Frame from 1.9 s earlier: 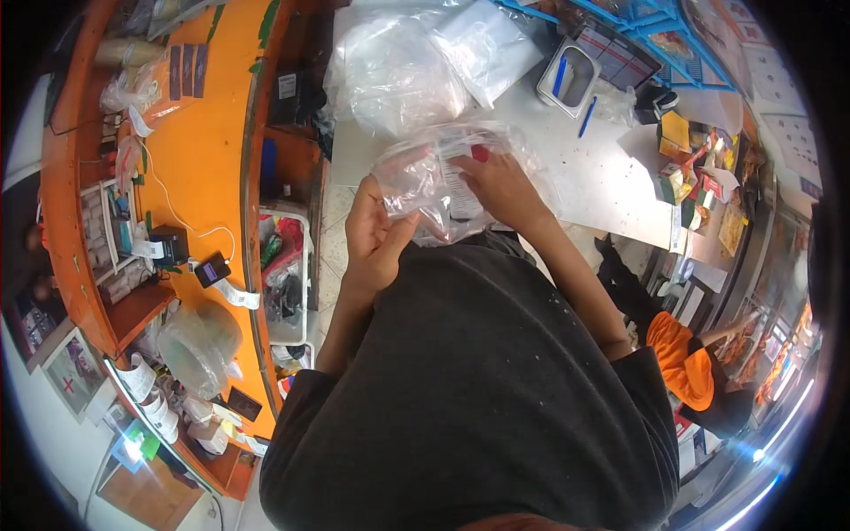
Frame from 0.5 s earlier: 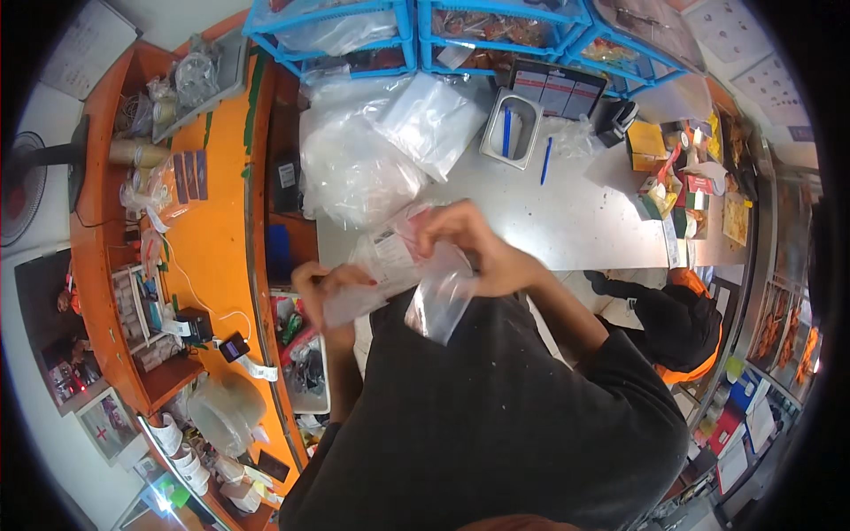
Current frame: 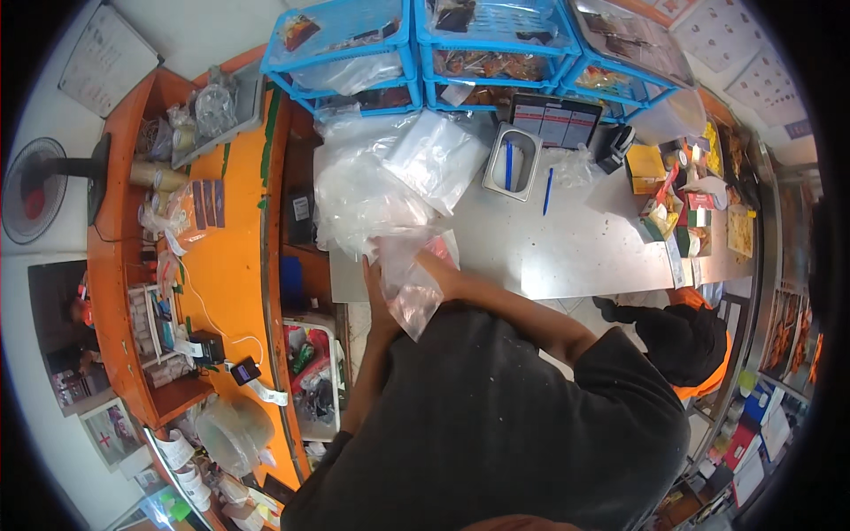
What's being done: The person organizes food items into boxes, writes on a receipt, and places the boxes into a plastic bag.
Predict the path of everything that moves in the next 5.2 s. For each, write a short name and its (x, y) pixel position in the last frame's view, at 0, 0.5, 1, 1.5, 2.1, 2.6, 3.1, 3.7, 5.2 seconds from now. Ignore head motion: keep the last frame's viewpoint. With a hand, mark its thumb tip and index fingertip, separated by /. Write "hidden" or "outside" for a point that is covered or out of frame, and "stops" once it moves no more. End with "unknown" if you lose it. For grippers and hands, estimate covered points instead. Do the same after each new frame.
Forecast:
clear plastic bag with red food boxes: (418, 265) (418, 274) (418, 274) (418, 274) (418, 274) (418, 274) (418, 274) (396, 280) (409, 272)
small crumpled clear plastic bag: hidden hidden hidden (326, 132) (328, 127) (308, 132) (443, 116) hidden hidden
left hand: (424, 294)/(392, 254) (309, 378)/(297, 355) (327, 146)/(341, 136) (329, 130)/(332, 124) (320, 111)/(333, 106) (315, 134)/(315, 131) (372, 235)/(355, 214) (347, 327)/(356, 306) (386, 259)/(376, 231)
right hand: (402, 293)/(389, 265) (497, 222)/(475, 215) (342, 76)/(345, 75) (351, 84)/(346, 74) (342, 152)/(349, 146) (316, 111)/(314, 102) (444, 145)/(449, 121) (368, 300)/(356, 299) (425, 266)/(419, 259)

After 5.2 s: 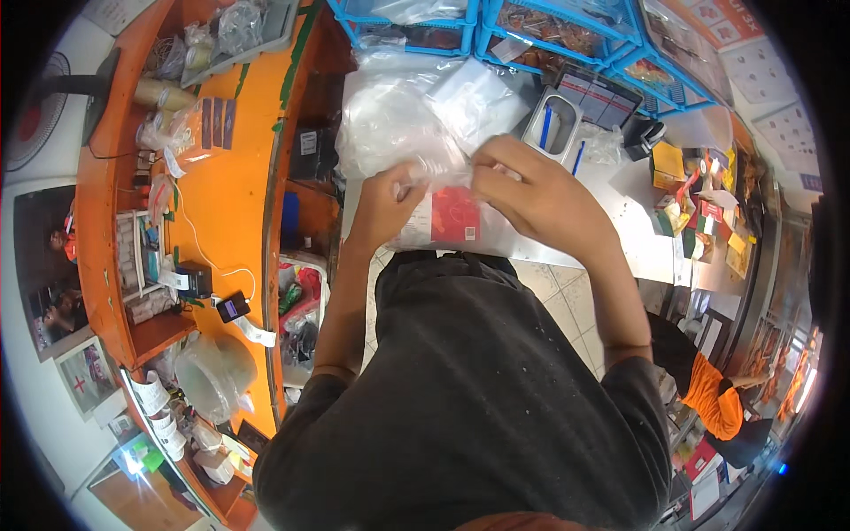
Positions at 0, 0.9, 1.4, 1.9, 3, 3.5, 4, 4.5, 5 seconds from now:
clear plastic bag with red food boxes: (441, 212) (434, 207) (439, 204) (400, 225) (453, 218) (465, 211) (467, 216) (461, 219) (465, 213)
left hand: (421, 194)/(414, 164) (420, 228)/(408, 189) (426, 203)/(417, 188) (320, 180)/(336, 210) (445, 221)/(448, 212) (458, 217)/(457, 217) (470, 237)/(470, 215) (470, 230)/(476, 211) (469, 222)/(479, 206)
right hand: (489, 200)/(483, 192) (408, 220)/(414, 178) (350, 214)/(330, 164) (440, 194)/(416, 187) (536, 117)/(537, 118) (547, 122)/(549, 119) (573, 131)/(570, 128) (484, 222)/(482, 213) (488, 223)/(487, 216)

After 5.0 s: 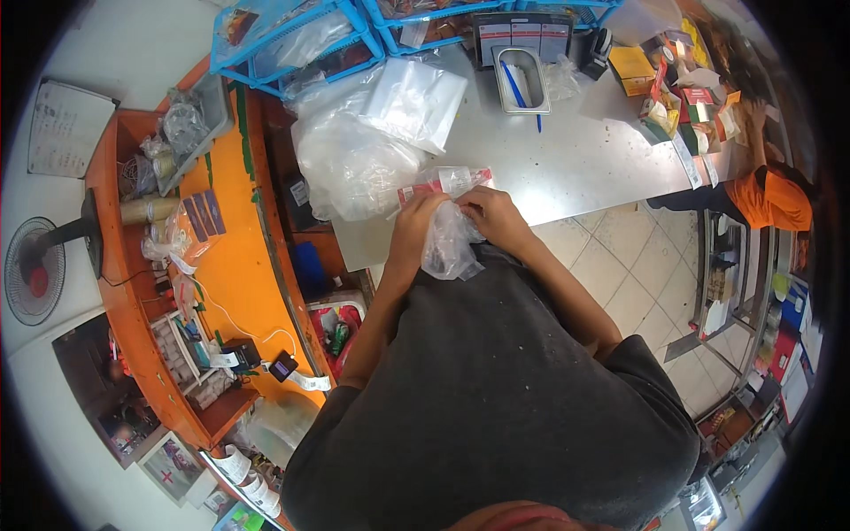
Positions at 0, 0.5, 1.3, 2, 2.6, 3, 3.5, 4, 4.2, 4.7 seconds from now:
clear plastic bag with red food boxes: (448, 206) (449, 208) (451, 205) (460, 206) (457, 206) (455, 206) (457, 197) (462, 201) stops
small steel container with blue pen inside: (521, 81) (521, 81) (521, 81) (521, 81) (521, 81) (521, 81) (521, 81) (516, 77) (495, 82) (482, 93)
left hand: (443, 217)/(445, 198) (447, 215)/(451, 192) (441, 226)/(442, 208) (456, 206)/(447, 200) (452, 207)/(439, 207) (449, 209)/(443, 207) (449, 213)/(442, 206) (442, 193)/(407, 167) (445, 188)/(406, 158) (436, 189)/(402, 161)
right hand: (464, 209)/(461, 203) (466, 213)/(463, 204) (455, 201)/(453, 197) (465, 202)/(462, 195) (467, 204)/(463, 198) (467, 211)/(463, 205) (463, 219)/(463, 210) (503, 102)/(539, 71) (483, 113)/(520, 70) (506, 64)/(494, 46)

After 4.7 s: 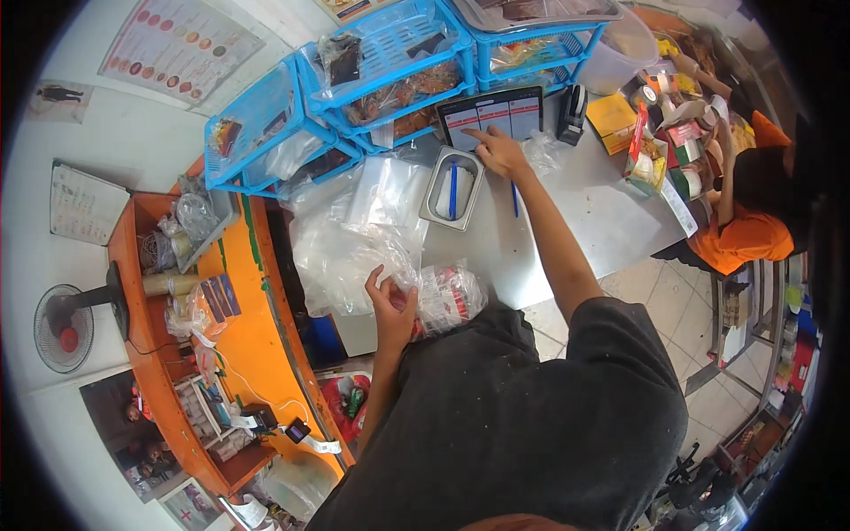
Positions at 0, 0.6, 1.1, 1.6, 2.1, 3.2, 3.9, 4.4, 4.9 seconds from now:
clear plastic bag with red food boxes: (442, 297) (444, 297) (444, 297) (443, 298) (434, 298) (419, 295) (414, 305) (284, 369) (252, 361)
left hand: (415, 290)/(382, 267) (413, 291)/(381, 269) (414, 292)/(382, 269) (410, 294)/(376, 271) (411, 295)/(399, 284) (409, 256)/(406, 243) (423, 295)/(421, 278) (284, 356)/(280, 349) (245, 358)/(244, 352)
right hand: (481, 146)/(468, 128) (486, 160)/(466, 137) (483, 162)/(465, 135) (484, 153)/(468, 124) (488, 226)/(484, 216) (462, 321)/(467, 321) (420, 318)/(428, 311) (297, 370)/(299, 367) (258, 373)/(259, 370)

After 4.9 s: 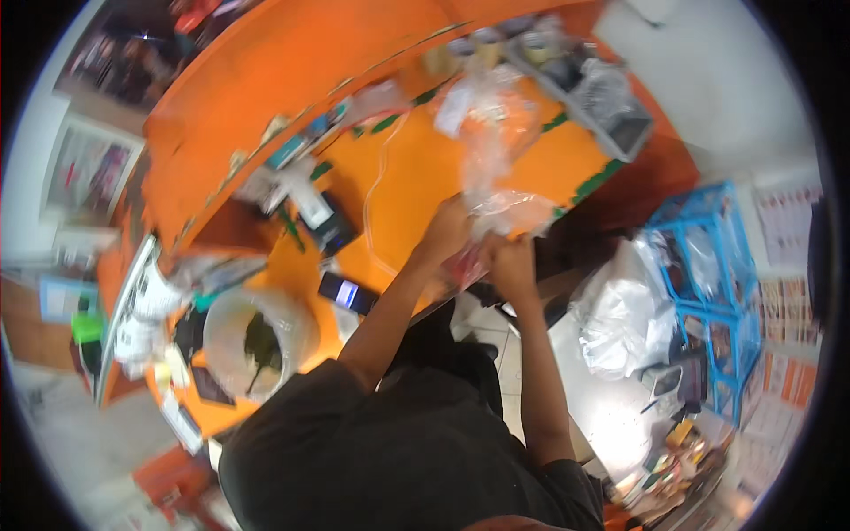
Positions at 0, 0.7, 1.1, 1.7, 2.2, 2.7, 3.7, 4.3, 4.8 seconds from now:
clear plastic bag with red food boxes: (491, 232) (467, 206) (471, 211) (467, 221) (518, 289) hidden hidden (174, 46) (169, 53)
left hand: (483, 214)/(485, 206) (460, 222)/(459, 200) (467, 220)/(465, 199) (454, 197)/(455, 182) (523, 236)/(524, 229) (570, 328)/(574, 317) (524, 203)/(522, 185) (298, 100)/(270, 97) (250, 91)/(230, 84)
right hand: (481, 250)/(488, 253) (513, 266)/(517, 270) (497, 274)/(501, 260) (457, 221)/(460, 206) (430, 278)/(439, 275) (503, 319)/(504, 314) (445, 148)/(444, 133) outside (277, 42)/outside

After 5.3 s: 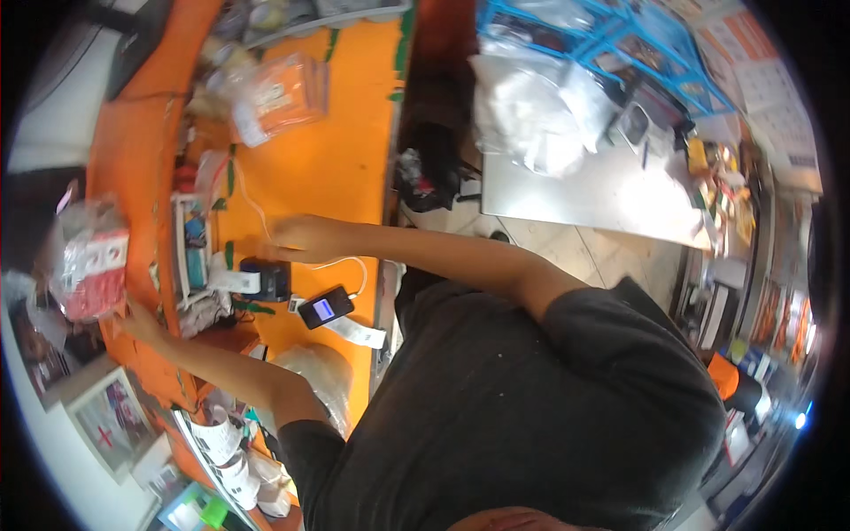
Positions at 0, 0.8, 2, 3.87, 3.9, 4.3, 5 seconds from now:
clear plastic bag with red food boxes: (90, 265) (117, 235) hidden hidden hidden hidden hidden
blue pen: (648, 167) (648, 167) (648, 167) (638, 204) (638, 204) (638, 201) (641, 208)
long white paper receipt: hidden hidden (667, 239) (615, 204) stops
left hand: (124, 277)/(114, 277) (518, 161)/(504, 143) (663, 217)/(659, 216) (604, 229)/(609, 182) stops
right hand: (282, 252)/(278, 246) (603, 195)/(599, 192) (666, 265)/(660, 263) (609, 203)/(610, 198) (609, 203)/(610, 198) (607, 200)/(608, 195) (612, 207)/(613, 203)

